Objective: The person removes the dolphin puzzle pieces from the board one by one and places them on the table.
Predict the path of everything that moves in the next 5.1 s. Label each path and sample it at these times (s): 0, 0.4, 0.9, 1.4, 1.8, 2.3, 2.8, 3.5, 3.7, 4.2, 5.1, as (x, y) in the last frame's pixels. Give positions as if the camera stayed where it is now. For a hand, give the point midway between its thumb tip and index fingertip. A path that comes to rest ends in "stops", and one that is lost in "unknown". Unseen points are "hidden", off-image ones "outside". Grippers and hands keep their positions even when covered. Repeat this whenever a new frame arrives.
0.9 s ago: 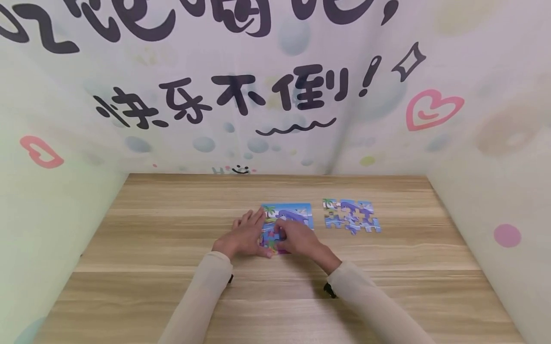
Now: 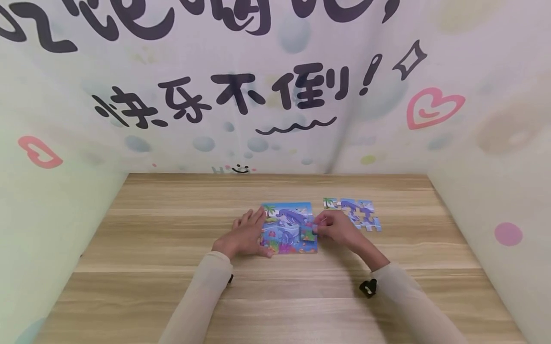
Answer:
blue corner puzzle piece with green coral: (308, 232) (325, 236) (335, 240) stops
blue edge puzzle piece with pink coral: (288, 242) (288, 242) (288, 242) (288, 242) (288, 242) (288, 242) (286, 239) (326, 239) (338, 238) (357, 240) (356, 240)
right hand: (313, 228) (330, 231) (339, 236) (337, 236) (328, 231) (290, 238) (289, 240) (331, 231) (344, 233) (363, 239) (362, 240)

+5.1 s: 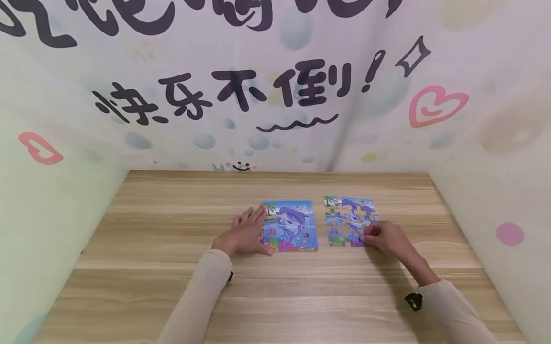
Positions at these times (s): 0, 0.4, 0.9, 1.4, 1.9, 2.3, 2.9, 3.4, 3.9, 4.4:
blue corner puzzle piece with small fish: (307, 239) (307, 239) (307, 239) (305, 239) (304, 237) (313, 237) (352, 238) (373, 241) (380, 241) (378, 241)
right hand: (363, 239) (355, 231) (318, 230) (303, 236) (303, 236) (317, 233) (353, 234) (374, 237) (381, 236) (381, 238)

